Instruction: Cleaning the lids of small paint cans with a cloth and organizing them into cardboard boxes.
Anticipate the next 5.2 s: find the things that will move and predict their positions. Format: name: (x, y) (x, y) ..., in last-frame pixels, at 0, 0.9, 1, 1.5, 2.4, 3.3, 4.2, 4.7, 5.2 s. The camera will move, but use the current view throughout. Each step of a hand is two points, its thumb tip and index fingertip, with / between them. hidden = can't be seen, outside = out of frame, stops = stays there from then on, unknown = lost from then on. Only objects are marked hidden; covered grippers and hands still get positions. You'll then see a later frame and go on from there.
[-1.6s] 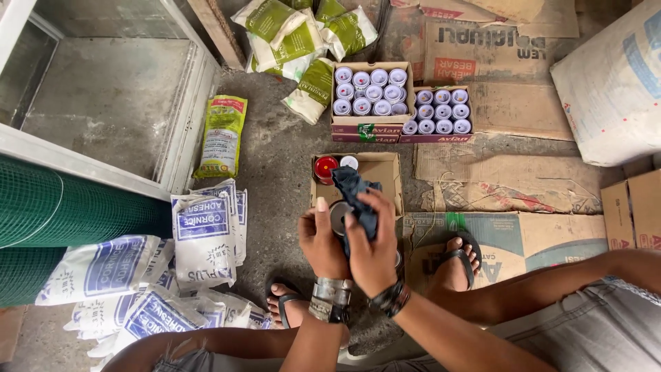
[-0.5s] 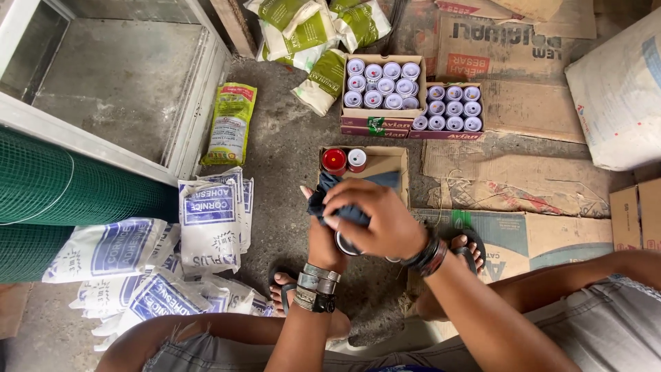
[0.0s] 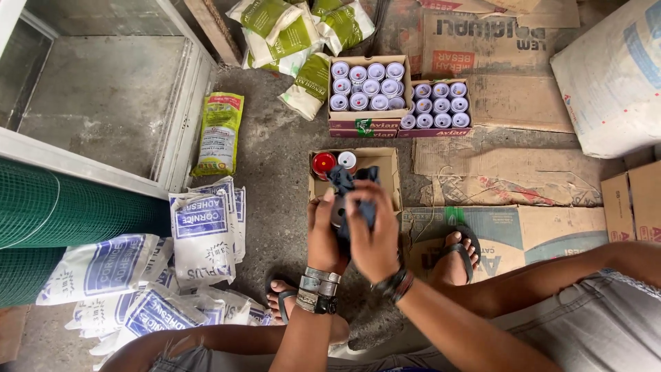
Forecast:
dark blue cloth: (353, 196) (352, 187) (351, 179) (382, 245) (406, 185) (367, 208) (392, 156) (388, 179) (331, 225)
small paint can, white lid with green dot: (341, 214) (351, 222) (350, 221) (345, 215) (358, 217) (366, 231) (336, 223) (338, 228) hidden
left hand: (331, 191)/(335, 196) (386, 230)/(341, 188) (379, 230)/(349, 195) (384, 223)/(348, 202) (381, 227)/(355, 200) (388, 240)/(367, 218) (363, 214)/(326, 205) (370, 219)/(339, 201) (365, 228)/(358, 211)
right hand: (353, 202)/(347, 199) (358, 228)/(354, 175) (352, 212)/(365, 174) (377, 227)/(362, 192) (396, 194)/(388, 174) (369, 226)/(364, 213) (382, 141)/(391, 131) (387, 170)/(388, 161) (331, 241)/(329, 239)

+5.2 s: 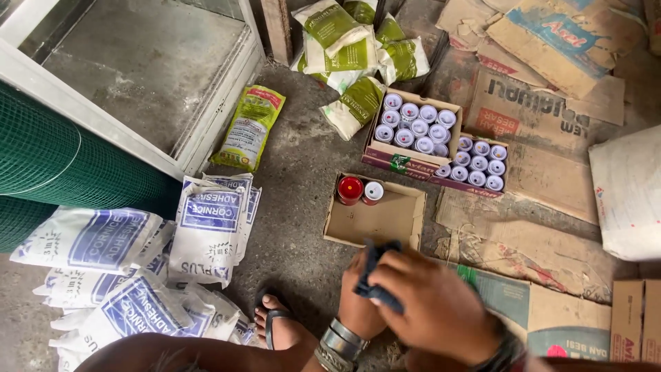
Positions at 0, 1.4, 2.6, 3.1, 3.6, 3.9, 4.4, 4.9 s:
dark blue cloth: (377, 274) (422, 190) (415, 248) (473, 210) (466, 200) (465, 201) (472, 193) (439, 257)
small paint can, white lid with green dot: hidden (396, 269) (391, 247) (398, 215) (392, 197) stops
small red paint can, white lid with blue dot: (394, 298) (394, 298) (394, 298) (394, 298) (394, 298) (394, 298) (394, 298) (394, 274)
left hand: (401, 280)/(397, 260) (418, 279)/(394, 256) (425, 254)/(389, 232) (407, 226)/(393, 203) (395, 208)/(389, 184) (394, 206)/(390, 180) (382, 317)/(384, 272) (398, 292)/(387, 270)
right hand: (374, 292)/(371, 289) (458, 177)/(448, 156) (413, 238)/(419, 239) (497, 195)/(485, 198) (481, 184)/(472, 191) (477, 186)/(471, 190) (485, 183)/(479, 176) (445, 245)/(445, 232)

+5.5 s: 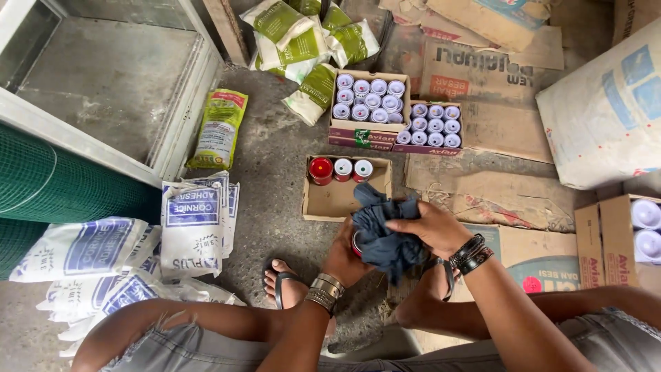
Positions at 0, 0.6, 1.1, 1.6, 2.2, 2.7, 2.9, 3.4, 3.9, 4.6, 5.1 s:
dark blue cloth: (385, 232) (396, 220) (398, 235) (389, 233) (397, 213) (377, 218) (475, 105) (540, 132) (419, 179) (460, 134) (484, 171)
small red paint can, white lid with blue dot: (358, 243) (355, 232) (348, 229) (351, 225) (348, 223) (352, 219) (356, 224) (357, 224) (353, 219) (366, 233) (366, 242)
left hand: (382, 254)/(369, 216) (376, 250)/(368, 225) (366, 248)/(357, 225) (373, 244)/(367, 223) (368, 235)/(352, 217) (367, 232)/(348, 212) (368, 236)/(350, 216) (368, 237)/(349, 211) (358, 234)/(343, 207) (376, 254)/(369, 235) (373, 268)/(376, 253)
right hand: (385, 222)/(387, 210) (420, 211)/(411, 194) (387, 214)/(403, 209) (388, 217)/(384, 206) (383, 223)/(398, 198) (422, 201)/(417, 182) (474, 156)/(494, 137) (474, 174)/(485, 145) (444, 217)/(440, 209) (495, 200)/(473, 163) (485, 213)/(478, 213)

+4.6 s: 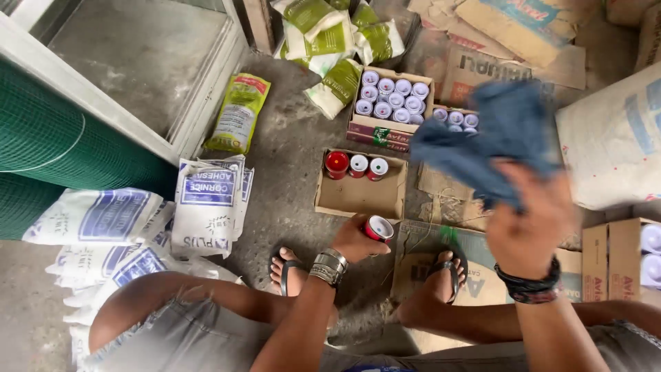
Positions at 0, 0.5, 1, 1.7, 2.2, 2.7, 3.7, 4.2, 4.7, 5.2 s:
dark blue cloth: (487, 136) (506, 175) (438, 234) (554, 178) (397, 230) (440, 195) (486, 171) (471, 168) (386, 231) (385, 220)
small red paint can, white lid with blue dot: (379, 228) (380, 237) (386, 238) (365, 214) (363, 215) (376, 225) (381, 229) (378, 219) (378, 226) (377, 235)
left hand: (387, 249)/(380, 231) (385, 262)/(387, 248) (390, 262)/(391, 236) (383, 222)/(363, 199) (384, 221)/(368, 197) (393, 239)/(376, 216) (392, 248)/(378, 221) (392, 242)/(382, 209) (401, 245)/(392, 214) (395, 235)/(384, 209)
right hand: (516, 204)/(498, 166) (502, 216)/(497, 215) (484, 223)/(444, 220) (498, 199)/(493, 179) (438, 237)/(420, 214) (462, 213)/(442, 198) (472, 221)/(478, 213) (465, 202)/(470, 209) (400, 231)/(388, 209) (401, 215)/(382, 201)

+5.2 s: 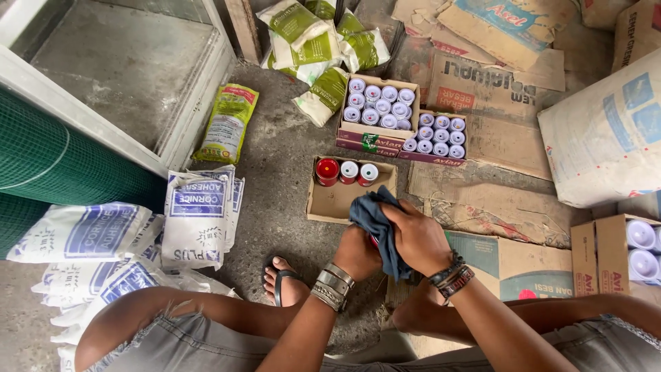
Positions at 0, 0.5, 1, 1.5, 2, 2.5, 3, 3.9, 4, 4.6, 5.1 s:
dark blue cloth: (380, 225) (382, 203) (371, 201) (383, 200) (405, 203) (380, 205) (378, 209) (377, 214) (371, 211) (379, 216) (379, 212)
small red paint can, white lid with blue dot: (373, 241) (362, 218) (374, 209) (397, 220) (360, 209) (369, 232) (352, 214) (345, 224) (347, 224) (363, 224) (363, 223)
left hand: (390, 240)/(379, 214) (384, 233)/(372, 210) (403, 224)/(373, 192) (413, 246)/(392, 200) (361, 229)/(354, 197) (359, 226)/(365, 211) (339, 208)/(355, 207) (308, 219)/(344, 206) (308, 214)/(353, 203) (327, 219)/(357, 201) (350, 215)/(364, 207)
right hand: (396, 220)/(377, 207) (388, 211)/(379, 181) (379, 192)/(359, 191) (381, 211)/(378, 190) (397, 227)/(406, 200) (395, 187)/(380, 190) (386, 222)/(375, 213) (379, 227)/(374, 207) (375, 230)/(366, 212) (391, 202)/(372, 201) (391, 201)/(363, 207)

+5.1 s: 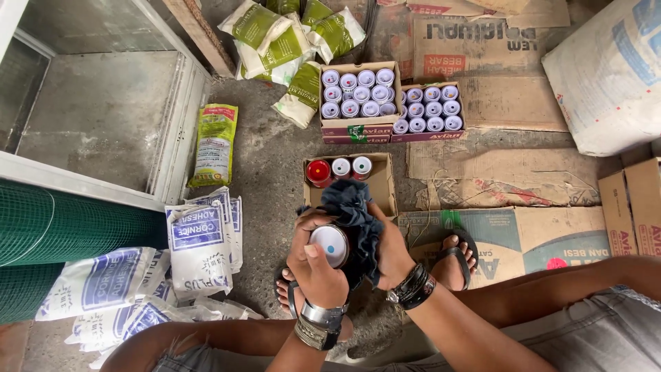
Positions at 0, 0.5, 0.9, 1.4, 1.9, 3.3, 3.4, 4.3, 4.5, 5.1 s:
dark blue cloth: (355, 222) (353, 249) (368, 245) (409, 176) (333, 269) (371, 209) (377, 207) (337, 172) (369, 152) (331, 176)
small red paint can, white lid with blue dot: (328, 247) (316, 233) (335, 228) (334, 222) hidden (349, 194) (348, 195) (333, 202) (329, 195) (339, 207)
left hand: (307, 245)/(332, 225) (306, 239)/(323, 216) (359, 234)/(329, 207) (376, 238)/(335, 205) (405, 283)/(384, 235) (354, 197)/(338, 174) (355, 203)/(337, 174) (363, 214)/(344, 185) (354, 207)/(329, 176) (363, 223)/(346, 193)
right hand: (364, 209)/(338, 219) (368, 233)/(350, 211) (381, 259)/(361, 217) (405, 159)/(399, 164) (321, 252)/(333, 242) (357, 192)/(366, 187) (359, 190)/(365, 185) (350, 186)/(339, 184) (381, 173)/(374, 160) (360, 197)/(333, 189)

